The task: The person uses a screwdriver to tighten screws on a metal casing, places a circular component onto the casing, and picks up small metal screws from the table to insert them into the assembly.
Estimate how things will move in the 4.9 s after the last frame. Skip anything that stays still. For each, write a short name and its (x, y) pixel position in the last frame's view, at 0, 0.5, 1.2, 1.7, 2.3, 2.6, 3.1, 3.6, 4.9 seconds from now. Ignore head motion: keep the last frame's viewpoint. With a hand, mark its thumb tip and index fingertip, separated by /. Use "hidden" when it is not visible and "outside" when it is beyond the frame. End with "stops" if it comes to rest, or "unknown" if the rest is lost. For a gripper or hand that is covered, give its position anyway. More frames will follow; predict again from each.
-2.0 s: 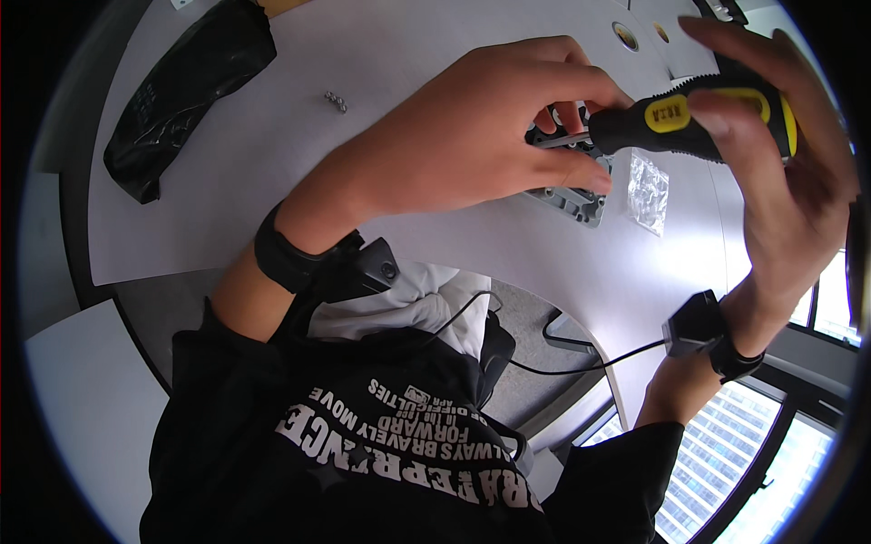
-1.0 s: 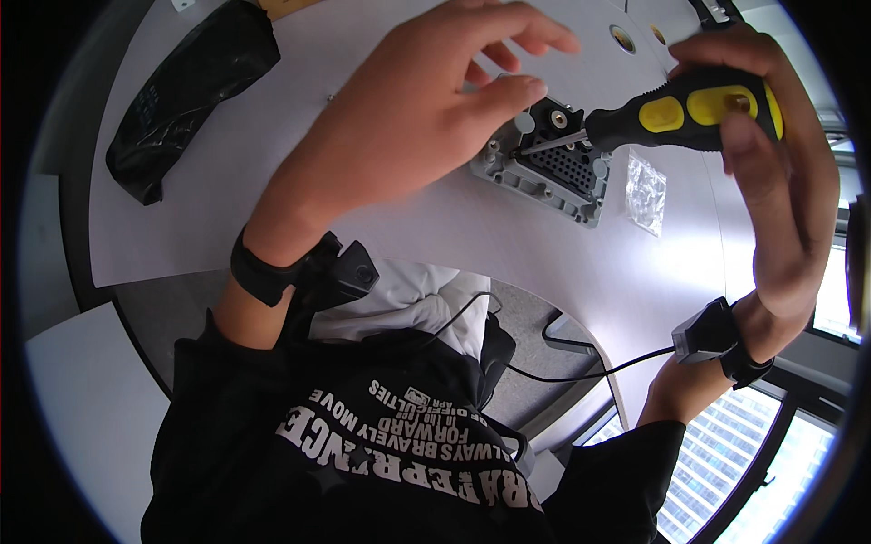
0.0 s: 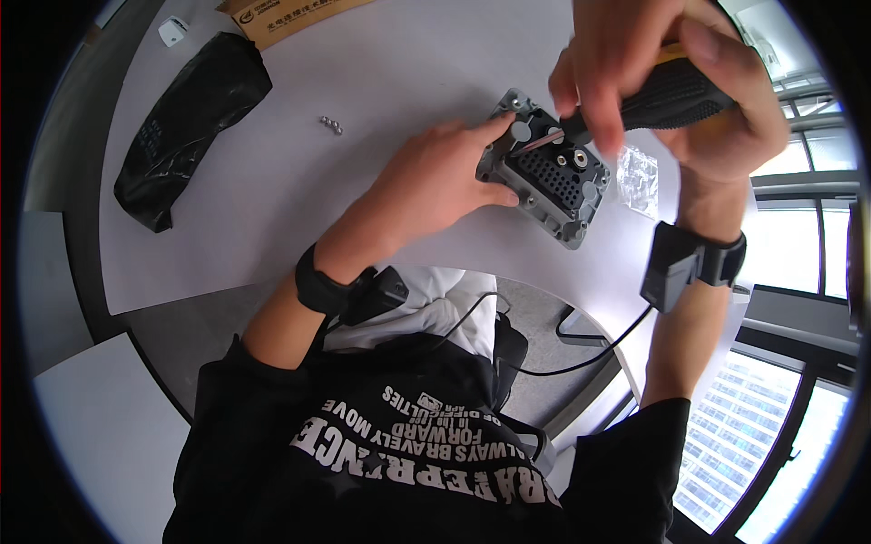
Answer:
black and yellow screwdriver: (631, 107) (598, 121) (568, 131) (592, 143) (589, 78) (586, 90) (583, 92) (571, 94) (594, 91)
gray metal casing with black connector insert: (548, 167) (534, 160) (535, 151) (539, 148) (531, 122) stops
left hand: (510, 195)/(503, 115) (482, 190)/(511, 82) (499, 199)/(520, 93) (507, 192)/(514, 90) (504, 177)/(495, 74) (507, 183)/(498, 75) (518, 184)/(511, 80) (521, 181)/(509, 82) (514, 185)/(505, 82)
right hand: (694, 52)/(652, 90) (719, 56)/(721, 100) (716, 44)/(673, 57) (741, 78)/(692, 49) (693, 6)/outside (705, 67)/(707, 122) (745, 49)/(723, 122) (725, 26)/(711, 88) (733, 30)/outside

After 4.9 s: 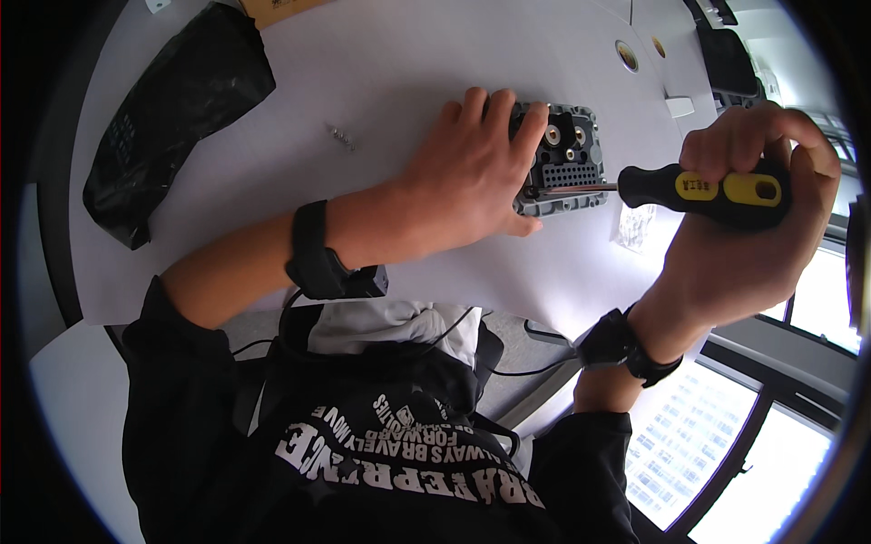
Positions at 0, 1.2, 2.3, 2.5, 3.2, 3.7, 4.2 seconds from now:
black and yellow screwdriver: (653, 186) (629, 191) (590, 165) (646, 183) (643, 184) (650, 160) (657, 166)
left hand: (520, 213)/(532, 106) (519, 212)/(534, 106) (527, 212)/(529, 102) (531, 215)/(536, 107) (519, 212)/(541, 101) (520, 209)/(548, 101) (527, 209)/(559, 102)
right hand: (800, 179)/(773, 113) (795, 252)/(756, 257) (801, 122)/(717, 94) (813, 170)/(761, 162) (754, 240)/(721, 268) (743, 228)/(759, 233) (736, 254)/(755, 250)

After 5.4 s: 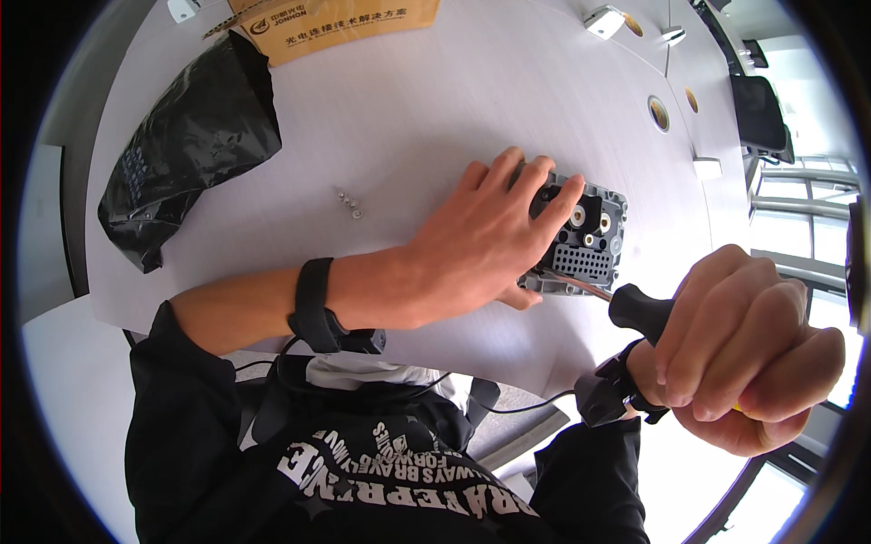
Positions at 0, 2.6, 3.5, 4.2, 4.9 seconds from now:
black and yellow screwdriver: (638, 310) (785, 318) (776, 316) (786, 325) (783, 317)
small metal screw: hidden (741, 254) (751, 212) (744, 224) (716, 225)
left hand: (526, 287)/(571, 178) (732, 259)/(738, 244) (741, 213)/(748, 198) (727, 215)/(738, 208) (704, 213)/(710, 208)
right hand: (764, 409)/(737, 408) (833, 366)/(823, 370) (826, 381)/(817, 392) stops

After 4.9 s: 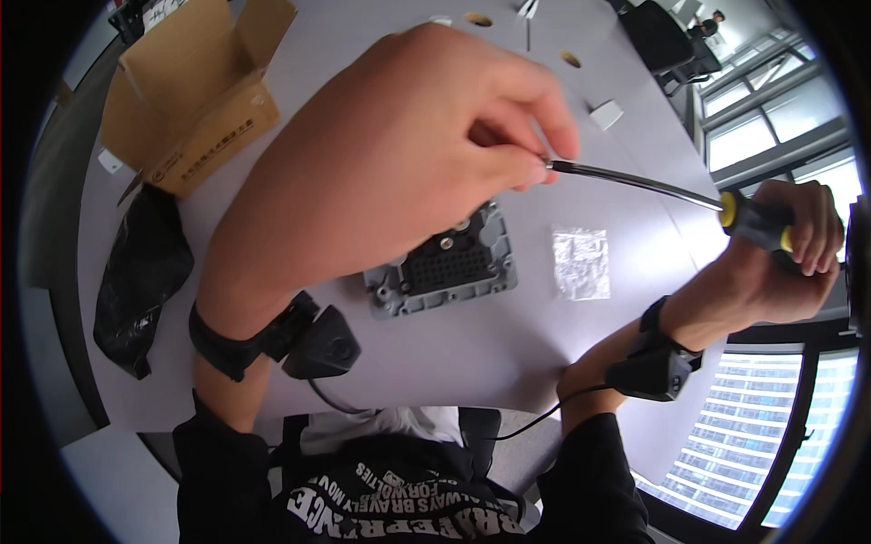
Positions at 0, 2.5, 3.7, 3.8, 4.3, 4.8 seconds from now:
black and yellow screwdriver: (735, 214) (724, 188) (741, 174) stops
small metal screw: (547, 165) (486, 208) stops
left hand: (519, 163)/(533, 153) (472, 199)/(468, 194) (476, 203)/(479, 198) (474, 203)/(477, 198) (478, 195)/(480, 193) (480, 198)/(482, 197)
right hand: (828, 244)/(821, 271) (787, 236)/(766, 242) (763, 209)/(776, 219) stops

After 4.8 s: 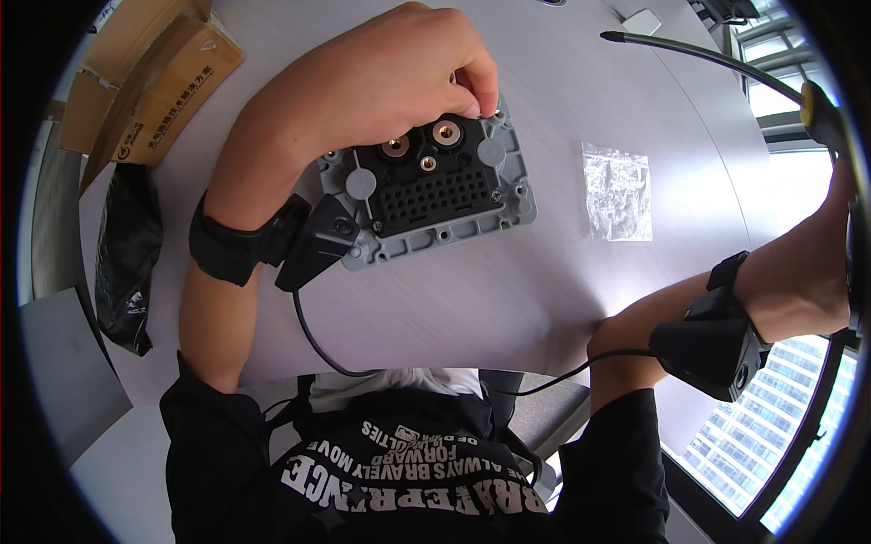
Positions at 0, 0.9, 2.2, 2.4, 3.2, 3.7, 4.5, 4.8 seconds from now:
black and yellow screwdriver: (812, 110) (708, 62) (611, 36) (610, 38) (665, 39) (686, 42) (607, 36) (609, 29)

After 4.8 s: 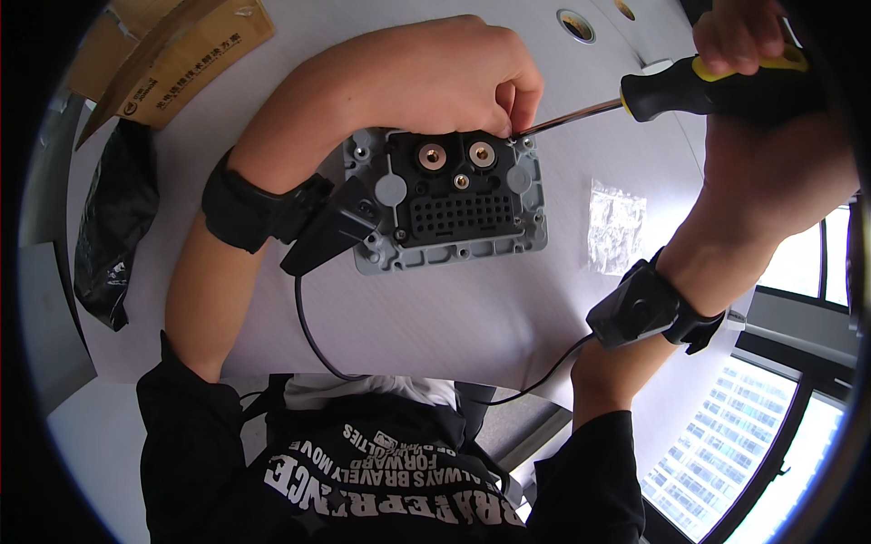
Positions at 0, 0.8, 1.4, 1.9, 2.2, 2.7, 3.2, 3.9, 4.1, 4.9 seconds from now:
black and yellow screwdriver: (653, 94) (648, 98) (650, 80) (658, 70) (662, 71) (665, 68) (673, 65) hidden hidden hidden
left hand: (505, 121)/(502, 115) (502, 121)/(501, 117) (547, 127)/(543, 98) (655, 132)/(621, 65) (647, 151)/(628, 57) (695, 130)/(687, 14) (719, 119)/outside (713, 159)/(721, 69) (705, 177)/(701, 82) (674, 143)/(646, 72)

